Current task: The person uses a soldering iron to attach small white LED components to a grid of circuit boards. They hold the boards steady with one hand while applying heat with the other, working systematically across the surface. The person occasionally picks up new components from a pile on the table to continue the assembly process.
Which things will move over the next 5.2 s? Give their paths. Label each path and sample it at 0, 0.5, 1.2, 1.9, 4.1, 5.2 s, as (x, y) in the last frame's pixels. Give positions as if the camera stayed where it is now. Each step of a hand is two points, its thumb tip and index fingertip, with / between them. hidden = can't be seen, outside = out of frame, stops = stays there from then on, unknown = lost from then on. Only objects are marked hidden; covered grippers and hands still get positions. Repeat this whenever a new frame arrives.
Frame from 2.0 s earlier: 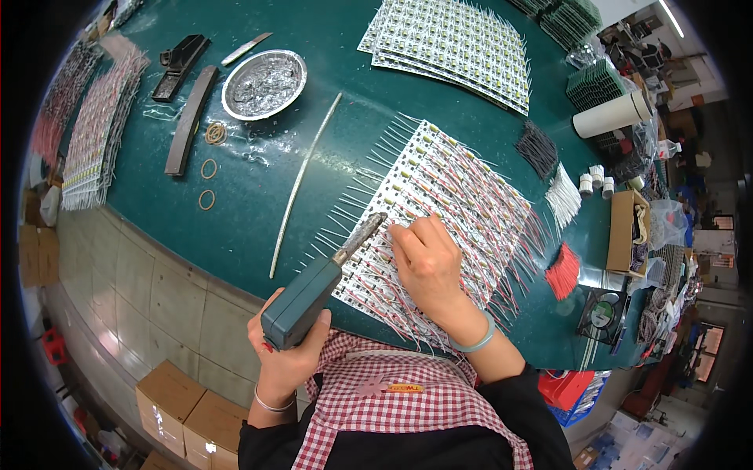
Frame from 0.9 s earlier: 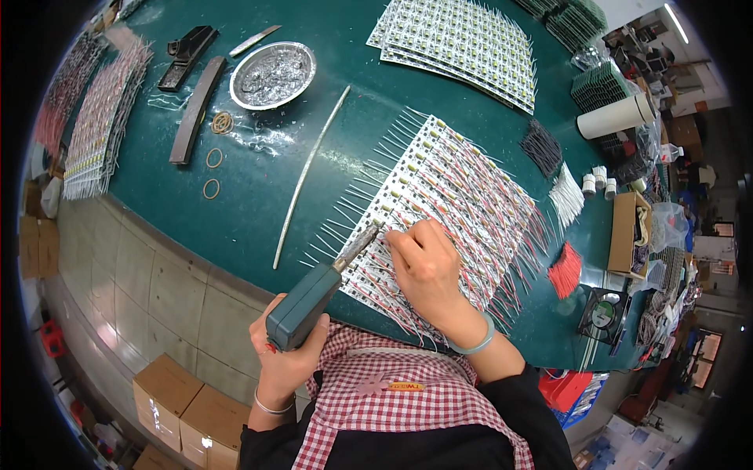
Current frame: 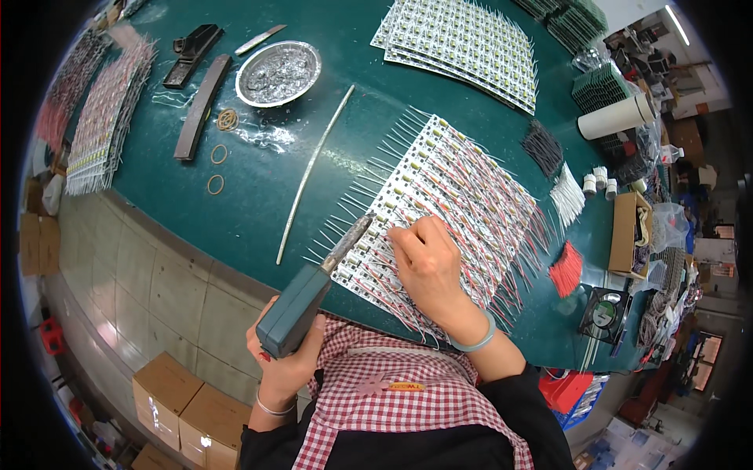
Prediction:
dark green soldering gun: (304, 298) (324, 295) (308, 273) (232, 257) (312, 305) (306, 306)
left hand: (317, 321)/(307, 309) (330, 313)/(322, 307) (325, 297)/(308, 282) (272, 277)/(250, 257) (323, 325)/(315, 315) (322, 328)/(312, 321)
right hand: (397, 240)/(396, 238) (398, 239)/(395, 234) (400, 239)/(398, 236) (413, 248)/(413, 244) (390, 248)/(394, 253) (388, 247)/(393, 249)

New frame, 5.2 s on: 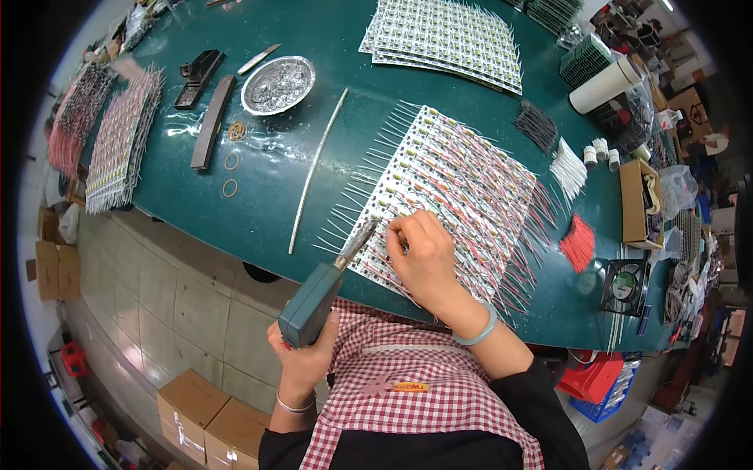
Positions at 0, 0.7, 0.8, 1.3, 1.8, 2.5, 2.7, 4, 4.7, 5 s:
dark green soldering gun: (318, 295) (325, 294) (317, 297) (227, 241) (218, 178) (231, 234) (237, 252) (318, 310) (311, 316) (310, 316)
short black wire: hidden hidden hidden hidden hidden (530, 124) (520, 128) (378, 243) (379, 243) hidden
left hand: (334, 315)/(325, 309) (335, 313)/(327, 305) (334, 313)/(324, 304) (261, 245)/(237, 238) (243, 198)/(230, 185) (262, 249)/(247, 236) (270, 267)/(256, 252) (331, 329)/(320, 319) stops
right hand: (394, 234)/(398, 234) (395, 233)/(400, 233) (393, 233)/(398, 233) (394, 233)/(400, 235) (486, 171)/(486, 167) (536, 125)/(536, 124) (527, 135)/(527, 132) (396, 259)/(384, 245) (396, 260)/(384, 244) (403, 264)/(391, 249)

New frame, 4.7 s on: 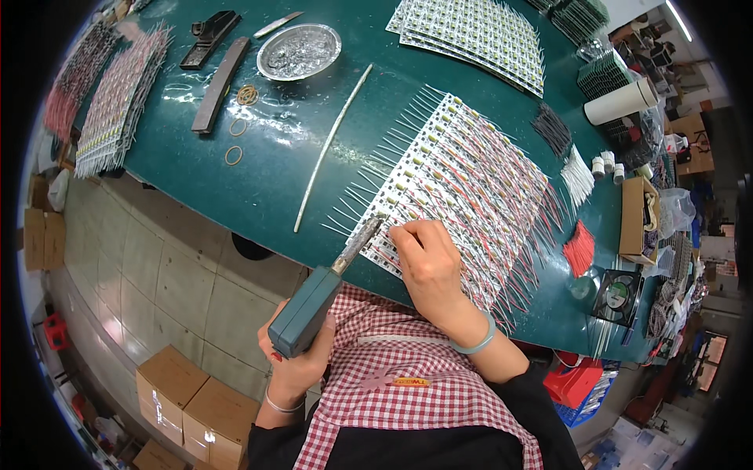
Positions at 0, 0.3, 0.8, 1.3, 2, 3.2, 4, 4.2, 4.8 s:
dark green soldering gun: (313, 301) (312, 301) (303, 305) (310, 310) (306, 313) (308, 311) (296, 317) (300, 322) (308, 322)
left hand: (328, 320)/(321, 310) (330, 321)/(321, 311) (323, 326)/(313, 316) (323, 329)/(313, 320) (322, 332)/(311, 321) (322, 330)/(313, 320) (313, 336)/(303, 325) (315, 339)/(305, 328) (316, 341)/(309, 330)
right hand: (406, 248)/(396, 230) (413, 253)/(403, 235) (398, 258)/(394, 251) (393, 253)/(389, 245) (393, 252)/(388, 244) (393, 253)/(389, 243) (398, 269)/(396, 260) (385, 263)/(382, 254) (384, 264)/(380, 252)

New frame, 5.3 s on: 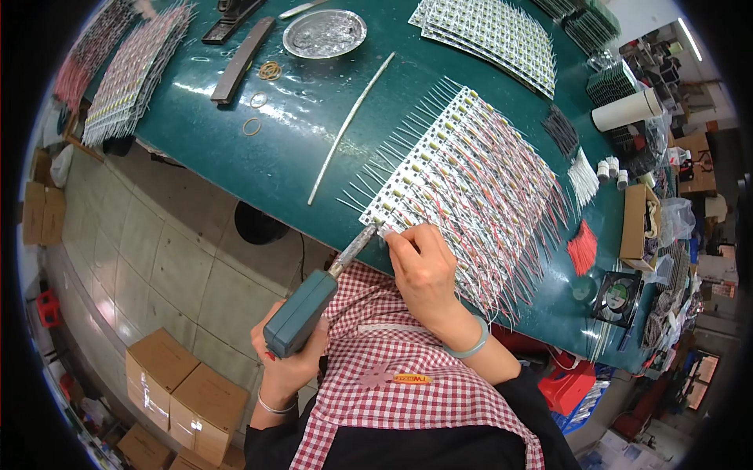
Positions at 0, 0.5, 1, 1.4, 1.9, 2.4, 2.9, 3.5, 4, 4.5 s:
dark green soldering gun: (308, 303) (309, 302) (315, 302) (304, 307) (306, 302) (291, 293) (271, 279) (292, 308) (316, 309) (313, 309)
short black wire: hidden hidden hidden hidden hidden hidden (549, 126) (389, 228) stops
left hand: (320, 321)/(313, 310) (321, 321)/(313, 308) (323, 320)/(317, 310) (318, 325)/(311, 313) (320, 321)/(311, 308) (309, 315)/(298, 302) (296, 298)/(280, 280) (314, 322)/(302, 307) (327, 324)/(319, 311) (324, 323)/(317, 311)
right hand: (396, 248)/(391, 234) (396, 248)/(391, 232) (396, 248)/(391, 232) (396, 249)/(390, 233) (404, 255)/(399, 241) (538, 208)/(538, 201) (556, 136)/(555, 131) (409, 243)/(401, 229) (403, 243)/(395, 229) (400, 245)/(395, 229)

